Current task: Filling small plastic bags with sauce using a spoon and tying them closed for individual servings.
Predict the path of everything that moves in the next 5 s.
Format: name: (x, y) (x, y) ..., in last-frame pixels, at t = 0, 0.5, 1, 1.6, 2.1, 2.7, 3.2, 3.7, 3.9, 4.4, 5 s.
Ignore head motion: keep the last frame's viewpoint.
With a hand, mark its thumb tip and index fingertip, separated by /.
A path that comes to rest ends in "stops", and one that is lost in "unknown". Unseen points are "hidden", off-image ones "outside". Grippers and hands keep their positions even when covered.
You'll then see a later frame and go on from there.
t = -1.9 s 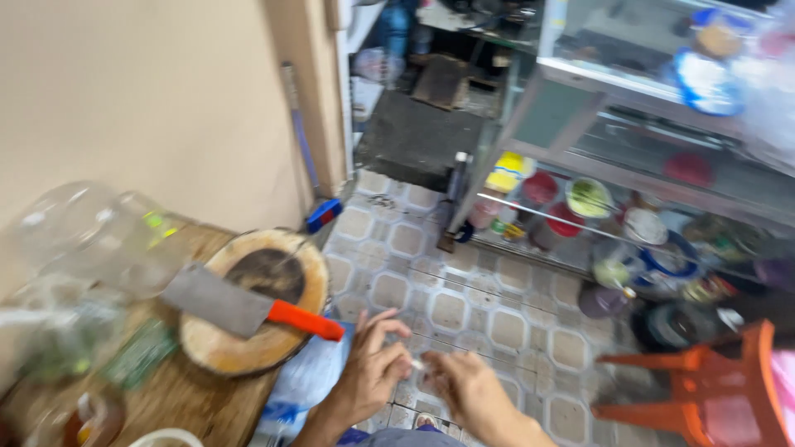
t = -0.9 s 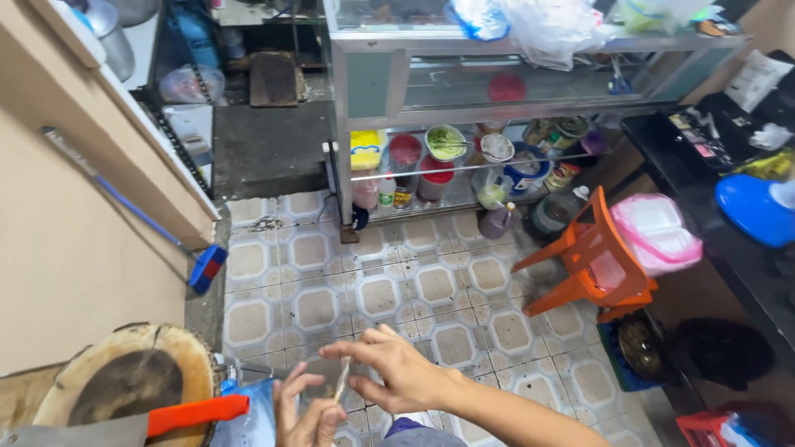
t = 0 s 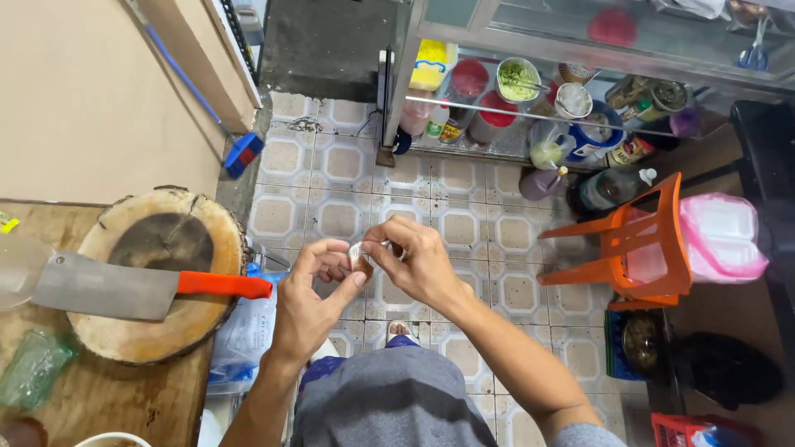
small clear plastic sauce bag: (359, 258) (374, 281) (351, 284) (346, 284) (342, 287) (342, 286) (328, 263) (325, 266) (324, 270) (328, 284) (333, 293)
left hand: (360, 274)/(346, 247) (357, 264)/(373, 256) (339, 297)/(331, 303) (339, 284)/(342, 296) (340, 294)/(332, 301) (335, 291)/(333, 298) (327, 271)/(329, 274) (324, 276)/(326, 276) (323, 283)/(327, 284) (327, 292)/(327, 293) (321, 300)/(332, 289)
right hand: (365, 245)/(366, 245) (356, 263)/(357, 265) (352, 289)/(349, 289) (346, 285)/(345, 286) (349, 281)/(350, 280) (352, 285)/(354, 287) (344, 280)/(334, 275) (329, 286)/(323, 284) (332, 285)/(329, 284) (335, 287)/(330, 284) (337, 291)/(339, 292)

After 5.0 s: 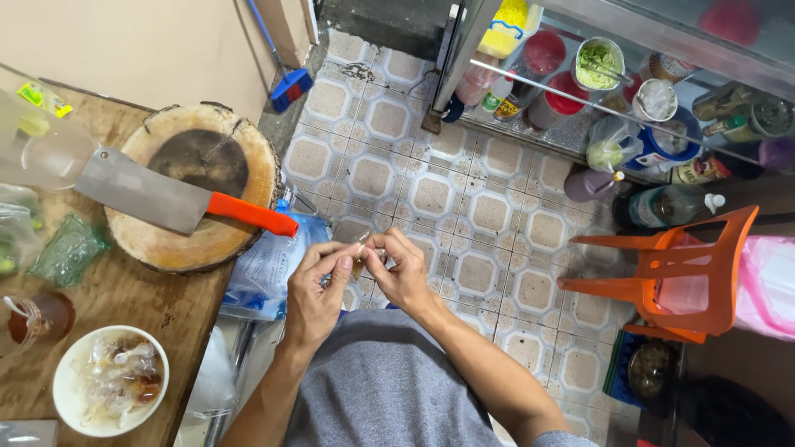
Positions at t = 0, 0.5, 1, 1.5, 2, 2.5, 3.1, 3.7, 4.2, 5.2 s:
small clear plastic sauce bag: (359, 250) (385, 285) (368, 324) (253, 357) (59, 422) outside outside (32, 406) hidden hidden
left hand: (346, 254)/(359, 245) (381, 282)/(382, 276) (358, 323)/(359, 320) (245, 355)/(244, 346) (64, 413)/(59, 414) outside outside outside outside outside
right hand: (363, 248)/(365, 250) (389, 280)/(393, 282) (370, 336)/(362, 326) (243, 363)/(238, 363) (54, 425)/(45, 425) outside outside (27, 409)/(4, 406) (1, 393)/(0, 391) outside

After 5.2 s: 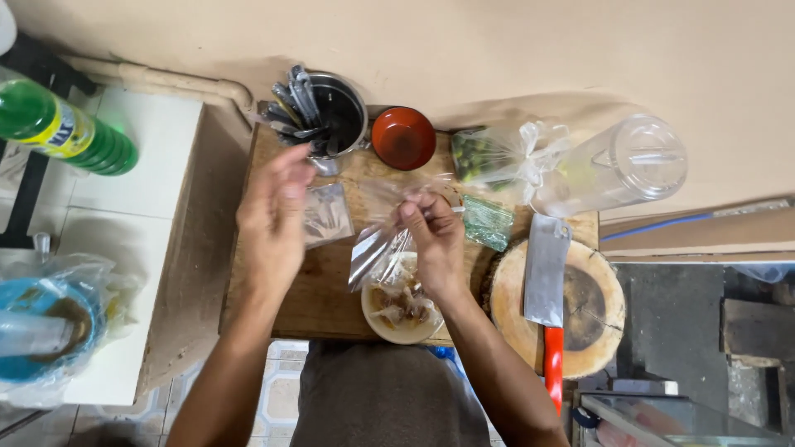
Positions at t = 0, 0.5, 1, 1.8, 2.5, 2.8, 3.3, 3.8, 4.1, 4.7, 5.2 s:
small clear plastic sauce bag: (386, 236) (401, 226) (404, 249) (411, 270) (411, 257) (417, 264) (401, 263) (402, 258) (399, 251) (403, 251) (394, 229)
left hand: (316, 190)/(316, 158) (371, 249)/(379, 240) (381, 283)/(367, 282) (399, 271)/(392, 253) (396, 259)/(402, 250) (413, 279)/(413, 276) (406, 261)/(400, 247) (387, 256)/(391, 245) (395, 256)/(398, 249) (398, 231)/(397, 232) (388, 215)/(386, 215)
right hand: (404, 205)/(400, 205) (456, 212)/(451, 216) (443, 296)/(467, 264) (416, 289)/(425, 273) (425, 259)/(433, 252) (422, 263)/(426, 251) (402, 272)/(411, 251) (418, 285)/(414, 271) (406, 282)/(405, 273) (427, 251)/(438, 234) (462, 203)/(473, 195)

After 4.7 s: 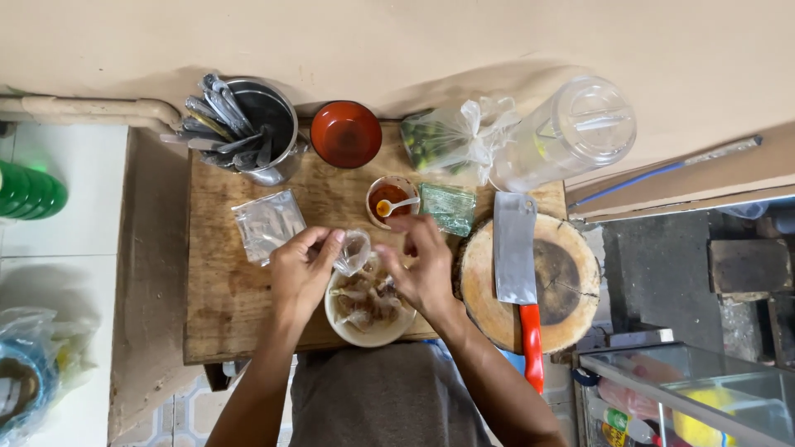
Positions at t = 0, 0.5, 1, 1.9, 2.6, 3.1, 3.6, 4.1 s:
small clear plastic sauce bag: (353, 252) (339, 230) (337, 226) (333, 222) (339, 221) (345, 217) stops
small white plastic spoon: (395, 205) (395, 205) (392, 203) (381, 189) (392, 205) (383, 212) (398, 205) (395, 204)
left hand: (343, 232)/(343, 233) (330, 216)/(328, 217) (327, 210)/(324, 211) (325, 212)/(322, 210) (328, 210)/(328, 209) (335, 209)/(334, 207) (340, 205)/(339, 204) (338, 199)/(338, 201)
right hand: (372, 250)/(383, 230) (411, 192)/(422, 182) (409, 203)/(415, 197) (394, 188)/(397, 192) (399, 212)/(404, 212) (395, 211)/(398, 211) (408, 206)/(412, 211) (418, 204)/(416, 203)

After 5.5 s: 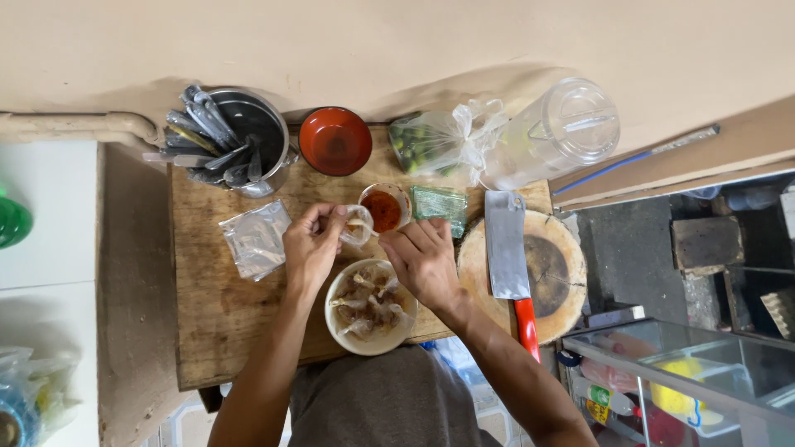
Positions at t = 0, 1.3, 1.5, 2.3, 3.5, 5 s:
small white plastic spoon: (366, 228) (400, 213) (400, 211) (401, 209) (379, 218) (372, 217)
right hand: (383, 241)/(384, 241) (426, 210)/(424, 214) (427, 210)/(425, 212) (427, 207)/(425, 208) (410, 231)/(405, 233) (399, 223)/(395, 226)

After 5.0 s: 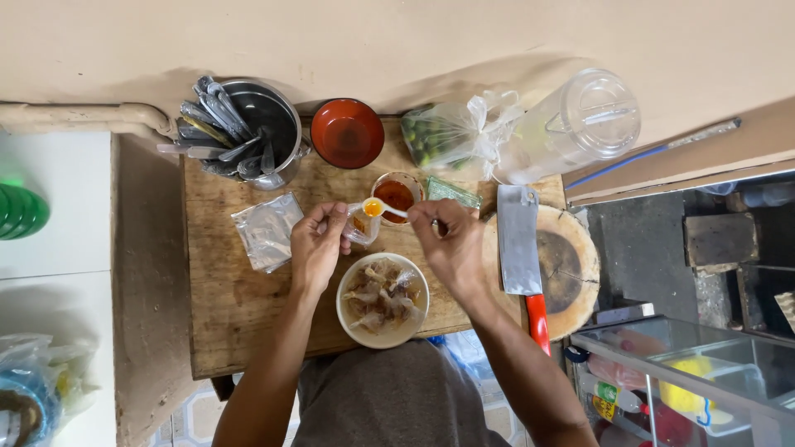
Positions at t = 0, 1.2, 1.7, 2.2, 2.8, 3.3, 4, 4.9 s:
small clear plastic sauce bag: (360, 225) (384, 238) (472, 303) (589, 431) outside outside outside outside
small white plastic spoon: (384, 209) (404, 196) (404, 196) (404, 196) hidden hidden hidden hidden
left hand: (343, 207)/(349, 211) (367, 213)/(376, 216) (482, 272)/(478, 277) outside/(607, 407) outside outside outside outside
right hand: (412, 215)/(408, 218) (432, 224)/(430, 202) (481, 326)/(483, 328) outside outside outside outside outside

